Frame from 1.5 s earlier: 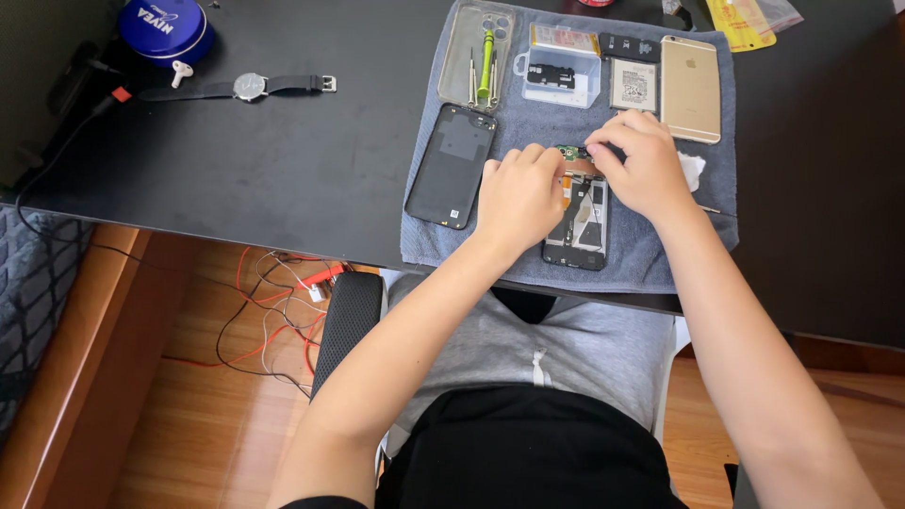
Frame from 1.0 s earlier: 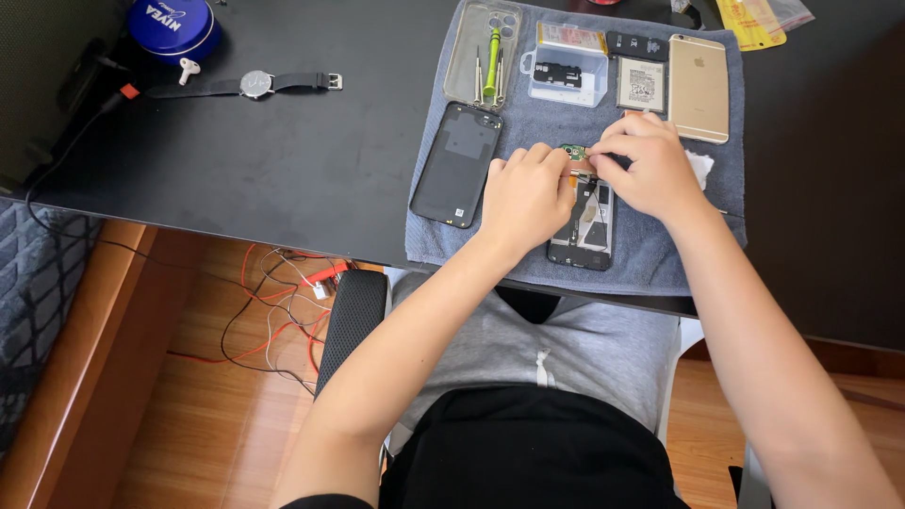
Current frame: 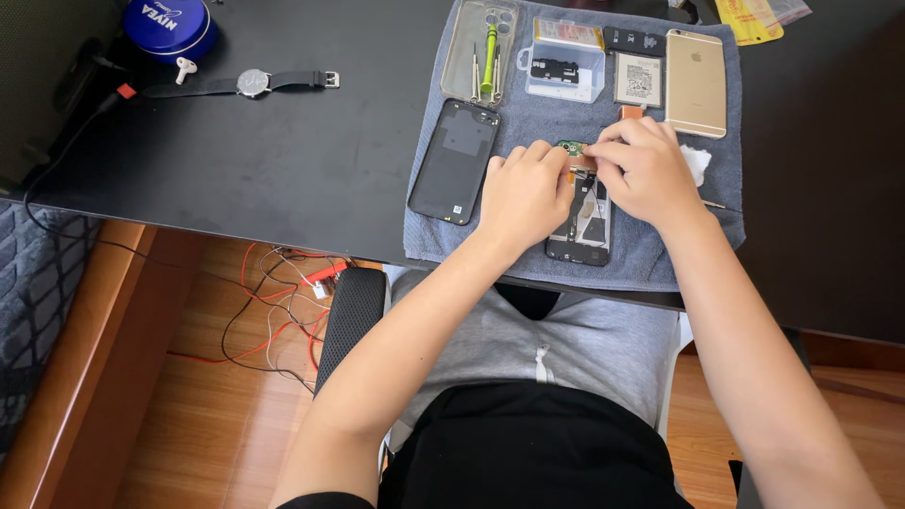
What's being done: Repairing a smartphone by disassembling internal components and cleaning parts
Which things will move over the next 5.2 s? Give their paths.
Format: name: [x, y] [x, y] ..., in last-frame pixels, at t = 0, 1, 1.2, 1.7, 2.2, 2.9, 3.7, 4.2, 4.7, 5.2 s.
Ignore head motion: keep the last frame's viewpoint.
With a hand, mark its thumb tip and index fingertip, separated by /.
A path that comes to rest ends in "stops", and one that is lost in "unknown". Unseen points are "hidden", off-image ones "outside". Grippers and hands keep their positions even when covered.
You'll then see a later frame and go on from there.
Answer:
black motherboard cover plate: [554, 71] [554, 71] [554, 71] [554, 71] [554, 71] [554, 71] hidden hidden [583, 79] [610, 180]
left hand: [560, 181]/[559, 181] [559, 184]/[556, 182] [561, 184]/[559, 179] [559, 186]/[559, 178] [665, 272]/[729, 262] [618, 239]/[626, 236] [560, 76]/[577, 64] [571, 51]/[587, 45] [552, 63]/[562, 61] [585, 160]/[593, 155]
right hand: [605, 156]/[589, 157] [603, 158]/[587, 157] [603, 157]/[588, 159] [661, 169]/[674, 207] [631, 309]/[618, 276] [719, 319]/[676, 244] [752, 185]/[761, 220] [740, 190]/[747, 220] [726, 179]/[723, 202] [593, 204]/[617, 142]

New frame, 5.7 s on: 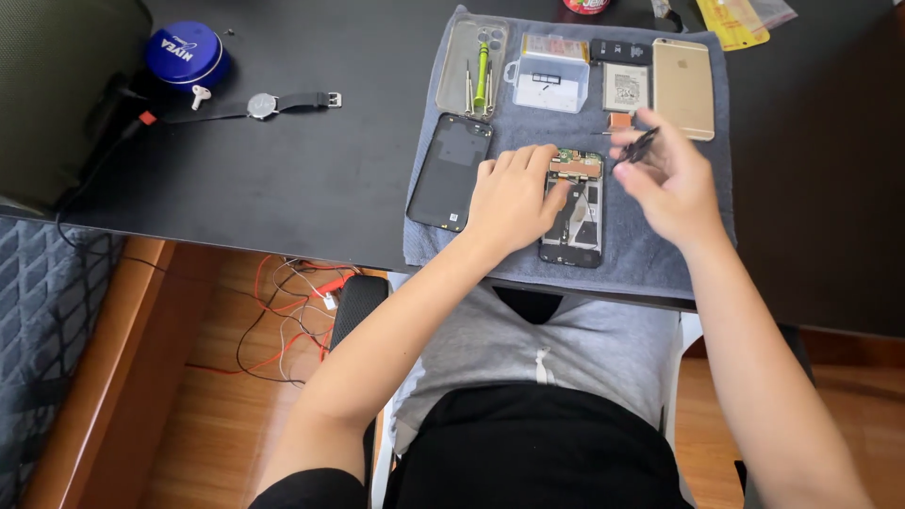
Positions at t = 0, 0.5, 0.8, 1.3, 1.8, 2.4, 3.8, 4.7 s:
opened smartphone chassis: [574, 209] [569, 215] [571, 217] [593, 244] [589, 246] [588, 243] [592, 238] [587, 221]
black motherboard cover plate: [639, 147] [619, 178] [606, 175] [598, 188] [611, 185] [594, 196] [594, 191] [587, 175]
left hand: [565, 184]/[554, 154] [543, 196]/[546, 179] [545, 207]/[542, 189] [568, 239]/[562, 215] [571, 222]/[571, 209] [562, 213]/[570, 194] [565, 217]/[575, 182] [554, 207]/[569, 165]
right hand: [616, 171]/[641, 115] [609, 199]/[622, 154] [605, 197]/[616, 156] [599, 207]/[604, 169] [609, 208]/[617, 166] [599, 219]/[600, 181] [602, 205]/[602, 186] [591, 189]/[590, 178]

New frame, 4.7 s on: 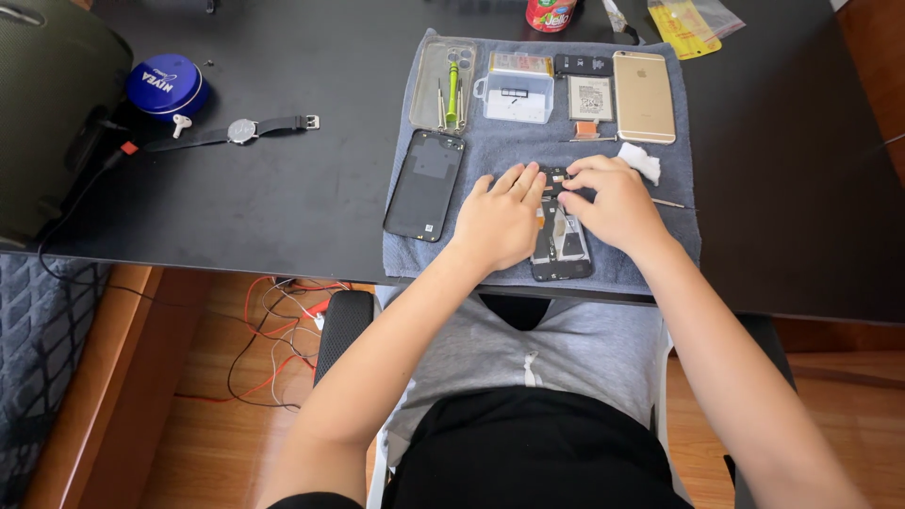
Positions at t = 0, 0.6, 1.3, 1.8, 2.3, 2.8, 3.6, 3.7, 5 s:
small silver screwdriver: [669, 204] [644, 196] [653, 199] stops
left hand: [531, 215]/[542, 175] [525, 215]/[542, 178] [554, 227]/[561, 187] [560, 235]/[562, 191] [575, 228]/[562, 192] [581, 228]/[563, 190] [501, 94]/[519, 90] [495, 95]/[517, 95] [516, 101]/[523, 91]
right hand: [566, 196]/[564, 186] [648, 192]/[646, 183] [642, 207]/[637, 197] [642, 204]/[635, 197] stops

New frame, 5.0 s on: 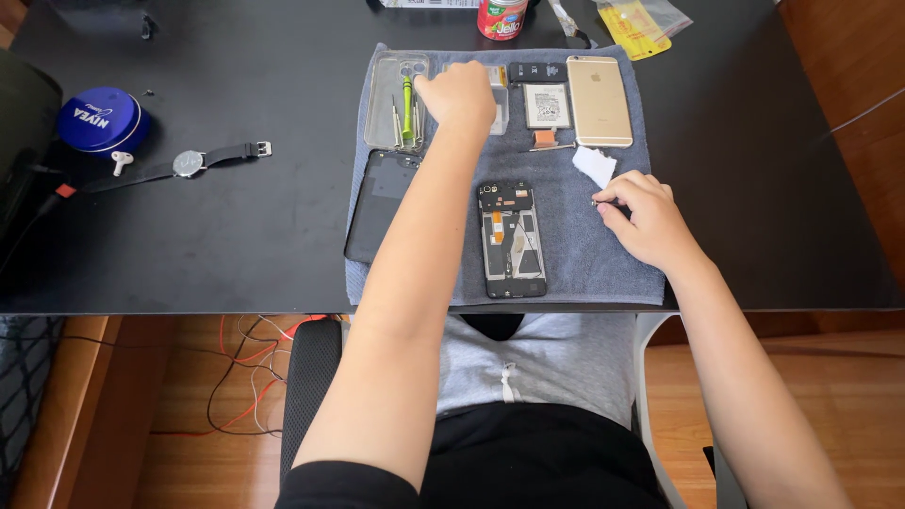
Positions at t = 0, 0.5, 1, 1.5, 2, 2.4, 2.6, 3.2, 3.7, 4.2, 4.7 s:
left hand: [469, 108]/[476, 97] [463, 107]/[473, 105] [469, 93]/[478, 92] [483, 103]/[497, 101] [479, 102]/[489, 101] stops

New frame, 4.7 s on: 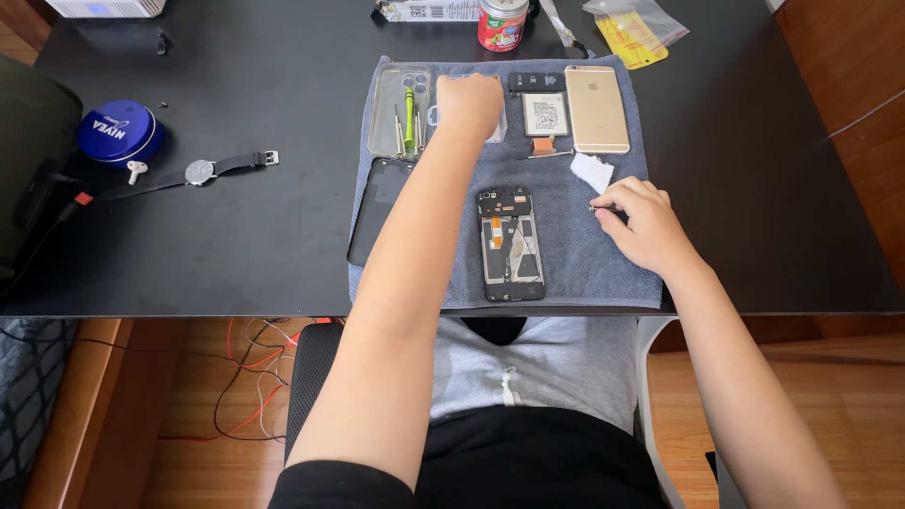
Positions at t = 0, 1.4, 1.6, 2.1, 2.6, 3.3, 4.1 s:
left hand: [475, 116]/[484, 109] [460, 109]/[471, 104] [459, 110]/[471, 104] [462, 112]/[474, 106] [462, 112]/[473, 105] [469, 111]/[479, 104] [494, 165]/[491, 165]
right hand: [602, 214]/[593, 210] [603, 213]/[594, 211] [602, 215]/[594, 210] [602, 214]/[594, 210] [602, 215]/[594, 210] [601, 215]/[592, 210] [598, 205]/[586, 191]

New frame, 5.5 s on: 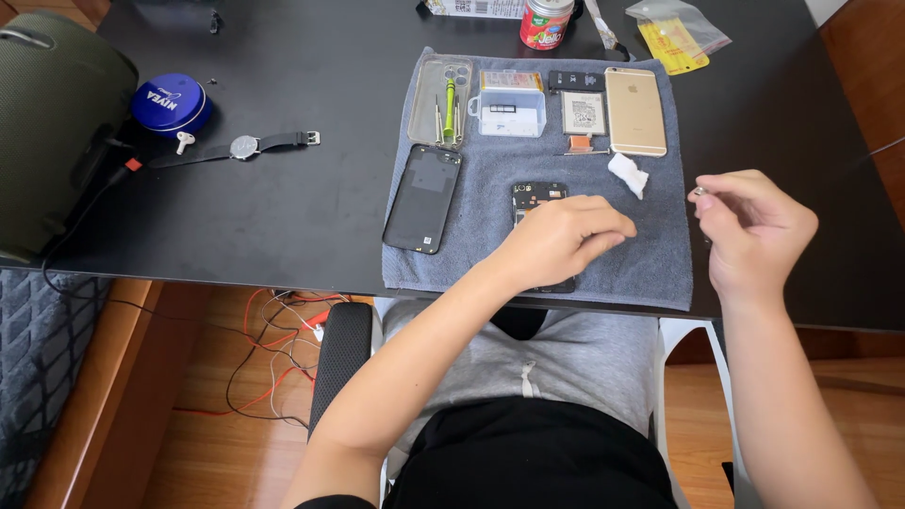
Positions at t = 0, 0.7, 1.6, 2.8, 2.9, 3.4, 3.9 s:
small silver screwdriver: [701, 202] [689, 235] [676, 234] [543, 178] [536, 159] [521, 150] [523, 155]
left hand: [621, 236]/[630, 237] [621, 246]/[634, 226] [635, 263]/[651, 219] [509, 208]/[535, 149] [514, 198]/[539, 141] [513, 183]/[522, 139] [513, 188]/[522, 153]
right hand: [701, 196]/[701, 183] [712, 201]/[719, 201] [716, 206]/[724, 208] [553, 170]/[556, 162] [542, 153]/[544, 144] [526, 138]/[519, 131] [529, 143]/[527, 135]

